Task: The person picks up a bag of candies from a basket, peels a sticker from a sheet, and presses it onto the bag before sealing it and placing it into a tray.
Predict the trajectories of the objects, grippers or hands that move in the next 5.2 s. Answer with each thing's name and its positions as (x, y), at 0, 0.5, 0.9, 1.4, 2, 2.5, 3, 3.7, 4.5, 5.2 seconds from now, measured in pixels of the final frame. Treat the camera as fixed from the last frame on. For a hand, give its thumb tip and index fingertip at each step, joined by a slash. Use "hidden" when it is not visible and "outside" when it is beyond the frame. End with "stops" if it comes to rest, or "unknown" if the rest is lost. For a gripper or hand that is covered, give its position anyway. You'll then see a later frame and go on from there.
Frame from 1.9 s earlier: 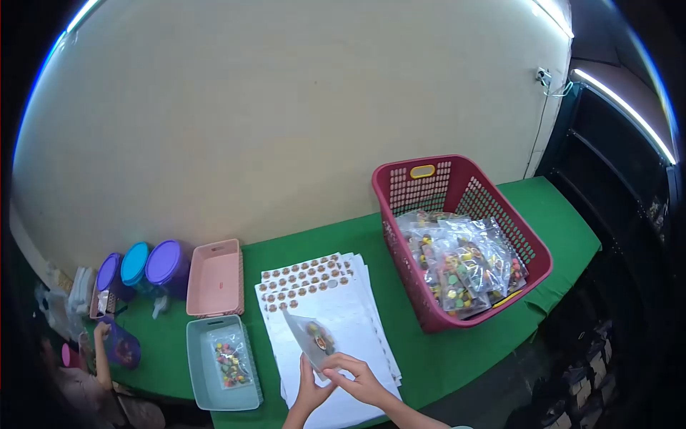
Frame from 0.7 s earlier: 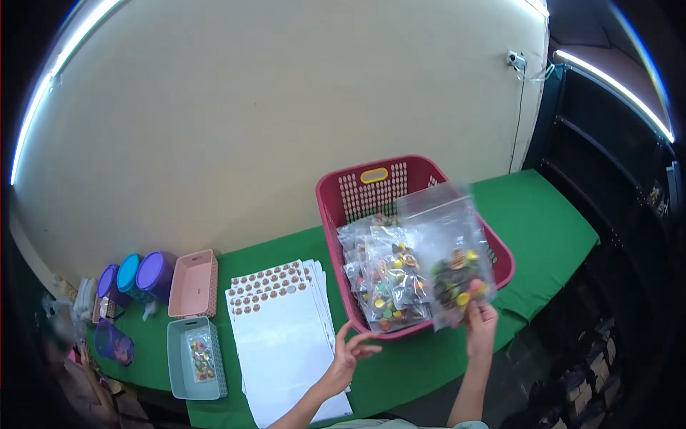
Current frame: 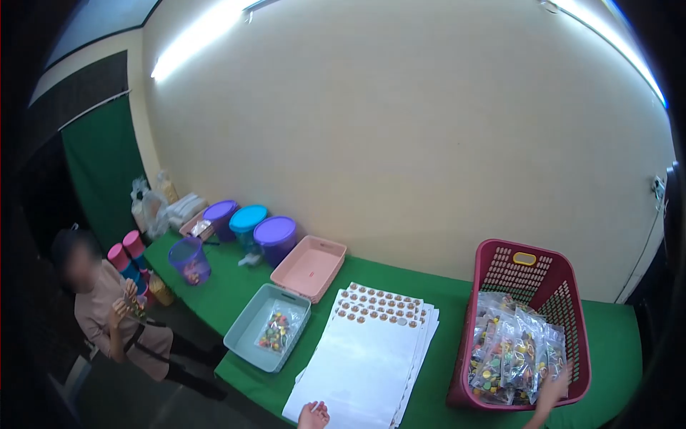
clear bag of candies: (277, 329) (277, 329) (277, 329) (267, 327) (299, 359) (305, 356) (303, 353) (286, 340) (291, 342) (273, 344)
left hand: (304, 401)/(316, 400) (306, 369)/(308, 365) (272, 338)/(256, 322) (264, 327)/(262, 327) (283, 369)/(290, 364) (293, 365)/(300, 361) (298, 358)/(301, 354) (286, 349)/(285, 339) (292, 350)/(290, 344) (274, 354)/(272, 348)
right hand: (553, 368)/(572, 358) (515, 370)/(522, 362) (460, 356)/(479, 352) (459, 358)/(475, 361) (297, 374)/(312, 367) (305, 368)/(315, 360) (348, 344)/(352, 345) (356, 323)/(364, 319) stops

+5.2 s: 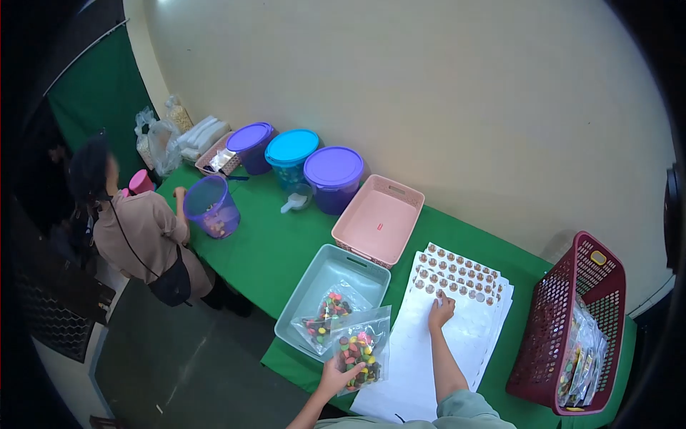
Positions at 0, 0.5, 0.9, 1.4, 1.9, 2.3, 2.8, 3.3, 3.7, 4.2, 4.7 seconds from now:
clear bag of candies: (359, 350) (324, 359) (355, 351) (388, 361) (392, 366) (388, 373) (382, 378) (395, 389) (417, 390) (443, 403) (463, 406)
round brown sticker: (441, 294) (427, 304) (425, 358) (391, 373) (396, 374) (390, 380) (382, 385) (395, 397) (416, 394) (440, 410) (464, 407)
left hand: (362, 365)/(356, 354) (328, 370)/(321, 358) (349, 354)/(350, 341) (378, 361)/(385, 351) (386, 376)/(390, 360) (381, 383)/(384, 363) (376, 388)/(378, 370) (385, 403)/(391, 384) (410, 399)/(408, 393) (436, 415)/(433, 402) (458, 411)/(453, 409)
right hand: (436, 300)/(442, 295) (431, 302)/(430, 301) (435, 360)/(435, 357) (401, 376)/(414, 362) (404, 379)/(417, 365) (398, 386)/(411, 373) (407, 390)/(453, 363) (405, 403)/(438, 372) (423, 396)/(441, 379) (447, 411)/(459, 397) (471, 407)/(481, 400)

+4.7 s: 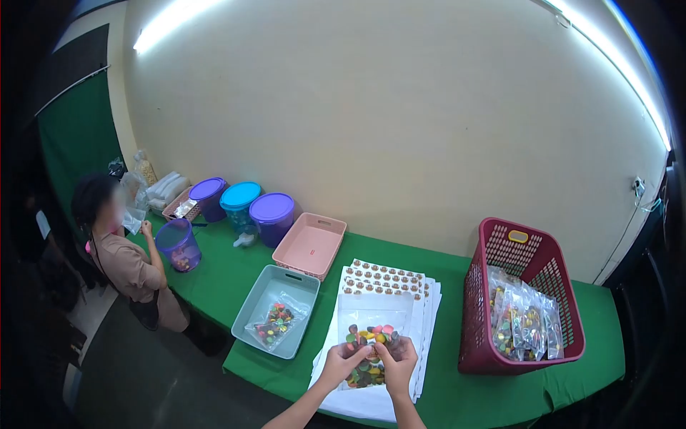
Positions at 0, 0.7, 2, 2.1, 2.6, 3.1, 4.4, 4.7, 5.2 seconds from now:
clear bag of candies: (372, 345) (373, 355) (362, 361) (362, 363) (362, 363) (374, 365) (330, 373) (302, 361) (255, 340)
round brown sticker: (372, 345) (371, 358) (361, 369) (361, 369) (359, 371) (374, 371) hidden hidden hidden
left hand: (368, 350)/(367, 352) (369, 357)/(362, 355) (357, 373)/(354, 368) (358, 375)/(354, 371) (359, 368)/(349, 369) (371, 375)/(364, 370) (315, 349)/(316, 344) (301, 350)/(303, 348) (258, 330)/(260, 324)
right hand: (378, 345)/(388, 340) (376, 358)/(385, 355) (366, 370)/(373, 359) (366, 371)/(374, 362) (356, 376)/(368, 364) (376, 370)/(388, 359) (332, 381)/(345, 369) (332, 352)/(349, 328) (267, 334)/(273, 332)

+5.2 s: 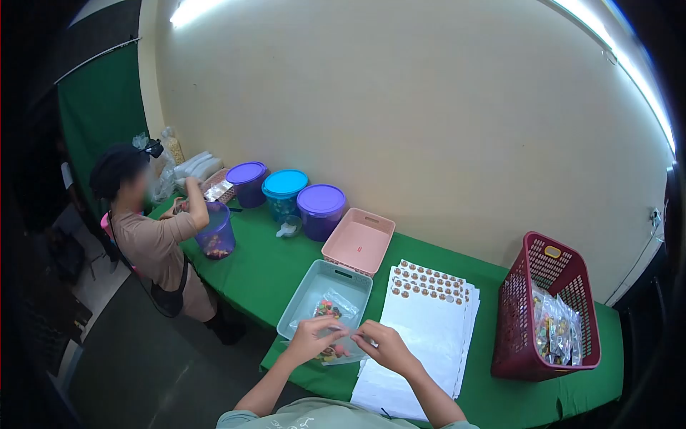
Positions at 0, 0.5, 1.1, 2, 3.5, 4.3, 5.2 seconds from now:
clear bag of candies: (339, 346) (304, 342) (338, 328) (342, 350) (393, 370) (398, 345) (488, 331)
left hand: (344, 336)/(344, 329) (299, 312)/(301, 316) (334, 331)/(323, 303) (338, 333)/(337, 332) (397, 363)/(383, 351) (398, 365)/(402, 358) (441, 388)/(433, 371)
right hand: (355, 340)/(360, 338) (329, 352)/(337, 349) (357, 328)/(358, 334) (356, 344)/(364, 341) (436, 383)/(438, 385) (450, 382)/(442, 383) (505, 358)/(505, 348)

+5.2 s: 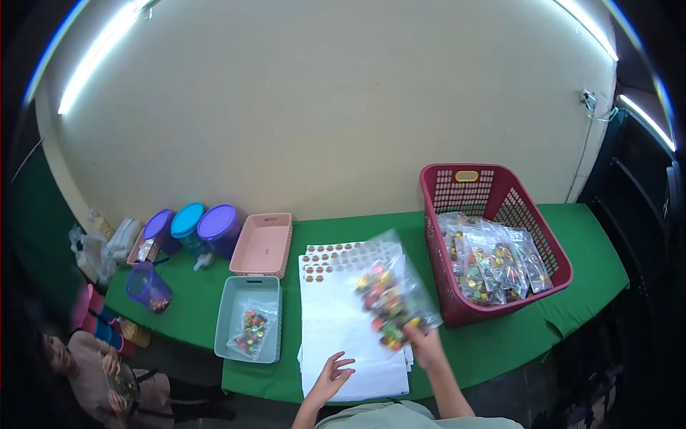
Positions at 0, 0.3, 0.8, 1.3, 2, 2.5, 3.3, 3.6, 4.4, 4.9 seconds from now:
clear bag of candies: (388, 295) (501, 213) (498, 258) stops
clear bag of candies: (122, 386) (122, 386) (122, 386) (122, 386) (206, 310) (207, 303) (200, 340) (217, 344) (153, 299) (177, 291)
left hand: (350, 371)/(342, 354) (337, 364)/(334, 357) (344, 366)/(342, 361) (305, 369)/(301, 363) (269, 339)/(251, 328) (247, 324)/(241, 319) (320, 368)/(320, 354) (289, 367)/(299, 367) (239, 344)/(244, 339) (244, 346)/(243, 341)
right hand: (406, 325)/(408, 311) (508, 250)/(506, 243) (499, 248)/(500, 241) (463, 277)/(463, 271) (465, 275)/(467, 274) (460, 277)/(462, 276) (336, 364)/(338, 357) (308, 377)/(311, 379) (286, 321)/(290, 329) (323, 286)/(327, 278)

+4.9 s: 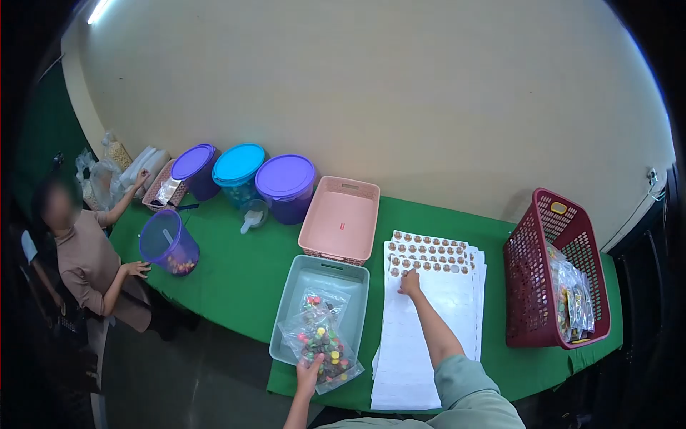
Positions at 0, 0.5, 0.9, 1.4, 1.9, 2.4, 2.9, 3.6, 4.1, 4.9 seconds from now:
clear bag of candies: (322, 349) (321, 346) (325, 343) (325, 344) (326, 346) (329, 350) (467, 373) (507, 386) (508, 390) (524, 368)
round brown sticker: (405, 272) (406, 273) (407, 273) (409, 272) (405, 278) (408, 297) (477, 372) (500, 390) (499, 392) (514, 371)
left hand: (323, 356)/(318, 348) (323, 356)/(318, 349) (325, 352)/(320, 346) (324, 352)/(318, 345) (324, 353)/(320, 347) (328, 354)/(323, 345) (442, 373)/(440, 366) (481, 386)/(474, 376) (486, 395)/(481, 385) (506, 369)/(501, 362)
right hand: (399, 279)/(404, 271) (402, 280)/(406, 270) (401, 279)/(406, 274) (401, 279)/(406, 271) (404, 278)/(408, 277) (407, 297)/(411, 293) (477, 370)/(476, 362) (498, 387)/(503, 373) (498, 391)/(508, 377) (510, 373)/(516, 352)

